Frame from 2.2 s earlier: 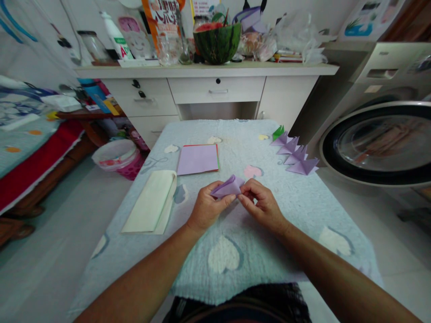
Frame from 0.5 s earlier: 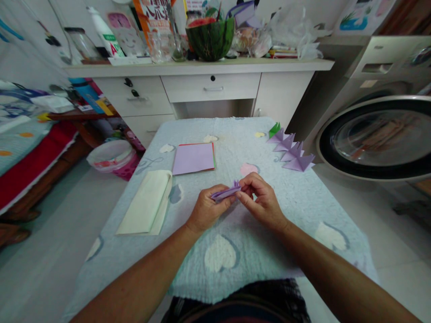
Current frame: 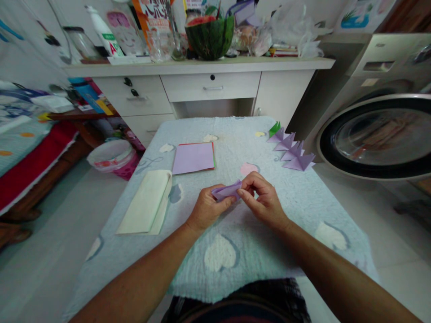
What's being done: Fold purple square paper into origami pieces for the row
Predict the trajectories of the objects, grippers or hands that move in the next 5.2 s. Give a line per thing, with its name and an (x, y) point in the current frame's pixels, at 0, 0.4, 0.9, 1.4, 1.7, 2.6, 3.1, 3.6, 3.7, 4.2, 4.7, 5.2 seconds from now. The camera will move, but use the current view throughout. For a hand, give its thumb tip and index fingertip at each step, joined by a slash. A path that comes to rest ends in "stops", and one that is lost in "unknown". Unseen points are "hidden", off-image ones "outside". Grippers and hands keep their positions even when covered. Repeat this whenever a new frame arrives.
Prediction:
folded purple origami paper: (228, 191) (231, 191) (233, 187) (228, 183) (229, 183) (232, 179) (229, 182) (234, 176) (234, 176) (226, 184) stops
left hand: (237, 198)/(234, 195) (238, 199)/(236, 193) (237, 197)/(237, 193) (232, 193)/(232, 186) (231, 190)/(232, 186) (220, 186)/(217, 181) (228, 190)/(221, 179) (225, 191)/(224, 185) (228, 193)/(227, 185) (229, 191)/(226, 185) (226, 192)/(223, 182) (224, 193)/(219, 181)
right hand: (239, 190)/(242, 192) (237, 191)/(242, 195) (234, 193)/(232, 190) (230, 199)/(229, 196) (231, 200)/(228, 198) (236, 188)/(236, 190) (234, 191)/(238, 191) (239, 183)/(242, 185) (238, 183)/(241, 186) (235, 189)/(238, 186) (240, 192)/(236, 181) (240, 192)/(237, 189)

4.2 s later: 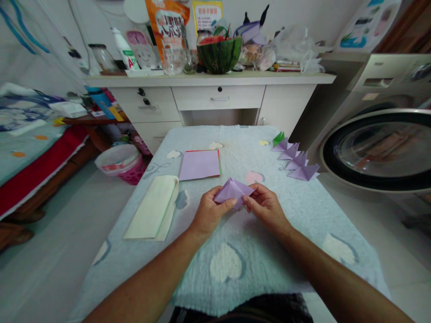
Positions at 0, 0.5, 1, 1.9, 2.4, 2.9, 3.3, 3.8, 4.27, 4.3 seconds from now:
left hand: (236, 200)/(232, 193) (233, 200)/(230, 190) (230, 201)/(227, 189) (235, 203)/(236, 201) (235, 203)/(238, 201) (233, 201)/(229, 195) (233, 204)/(234, 202) stops

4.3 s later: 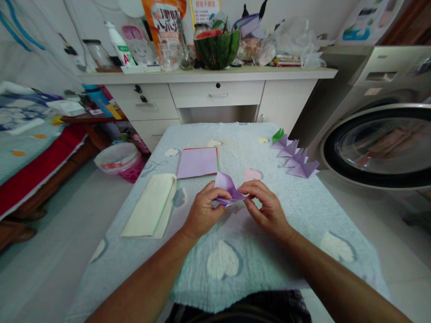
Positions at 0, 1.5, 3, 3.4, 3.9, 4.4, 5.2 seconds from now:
left hand: (230, 203)/(231, 200) (231, 208)/(234, 204) (229, 206)/(233, 204) (230, 207)/(231, 204) (231, 205)/(229, 205) (231, 205)/(229, 205) (231, 205)/(225, 190)
right hand: (246, 200)/(237, 193) (245, 200)/(236, 194) (244, 203)/(238, 197) (243, 203)/(238, 202) (241, 202)/(241, 198) (241, 203)/(240, 206) (240, 205)/(238, 206)

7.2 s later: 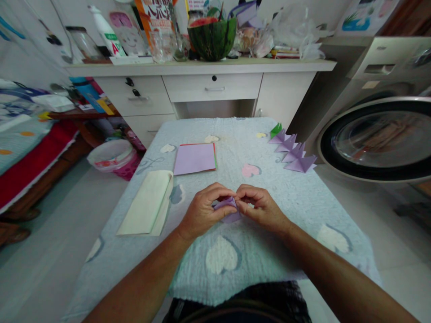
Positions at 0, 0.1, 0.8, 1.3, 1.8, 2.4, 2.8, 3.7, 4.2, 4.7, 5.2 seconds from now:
left hand: (236, 209)/(235, 198) (236, 209)/(235, 198) (236, 208)/(230, 208) (236, 209)/(235, 209) (237, 211)/(237, 212) (236, 205)/(235, 207) (233, 200)/(228, 201) (230, 198)/(226, 204) (232, 200)/(229, 199) (223, 191)/(219, 197) (223, 191)/(219, 197)

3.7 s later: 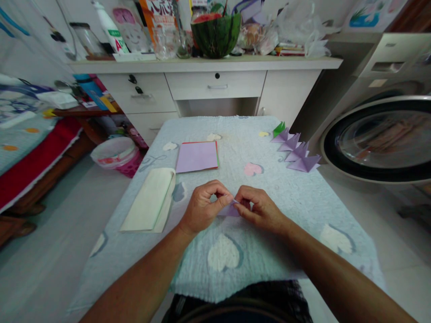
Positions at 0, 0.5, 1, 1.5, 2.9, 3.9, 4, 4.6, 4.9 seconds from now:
folded purple origami paper: (229, 206) (229, 203) (227, 201) (230, 200) (233, 183) (236, 181) (235, 181) (235, 176) (235, 177)
left hand: (232, 197)/(229, 203) (234, 198)/(232, 198) (226, 189)/(222, 195) (226, 190)/(222, 195) (231, 189)/(232, 186) (232, 192)/(224, 177) (232, 193)/(225, 178) (228, 191)/(231, 191) (227, 192)/(234, 191)
right hand: (237, 207)/(239, 211) (237, 208)/(239, 211) (237, 202)/(240, 207) (232, 203)/(235, 203) (242, 188)/(241, 190) (248, 182)/(249, 176) (248, 183)/(249, 177) (247, 182)/(252, 177) (247, 182)/(250, 181)

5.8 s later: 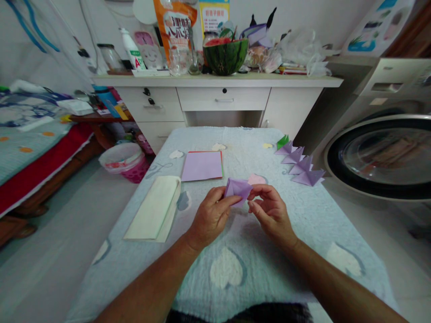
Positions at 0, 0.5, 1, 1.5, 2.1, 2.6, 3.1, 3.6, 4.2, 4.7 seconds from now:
folded purple origami paper: (238, 191) (239, 196) (239, 196) (240, 191) (241, 197) (241, 197) (240, 196) (240, 200) (240, 198) (237, 194)
left hand: (230, 205)/(242, 198) (228, 206)/(241, 202) (228, 207)/(241, 202) (231, 206)/(242, 197) (226, 207)/(241, 205) (229, 206)/(242, 201) (230, 207)/(242, 197) (229, 208)/(240, 193) (228, 208)/(240, 200) (234, 207)/(235, 206)
right hand: (250, 203)/(252, 191) (249, 206)/(248, 194) (248, 210)/(244, 199) (248, 209)/(248, 191) (254, 201)/(254, 196) (253, 204)/(251, 201) (254, 208)/(242, 201) (249, 214)/(240, 202) (249, 210)/(240, 204) (247, 207)/(247, 205)

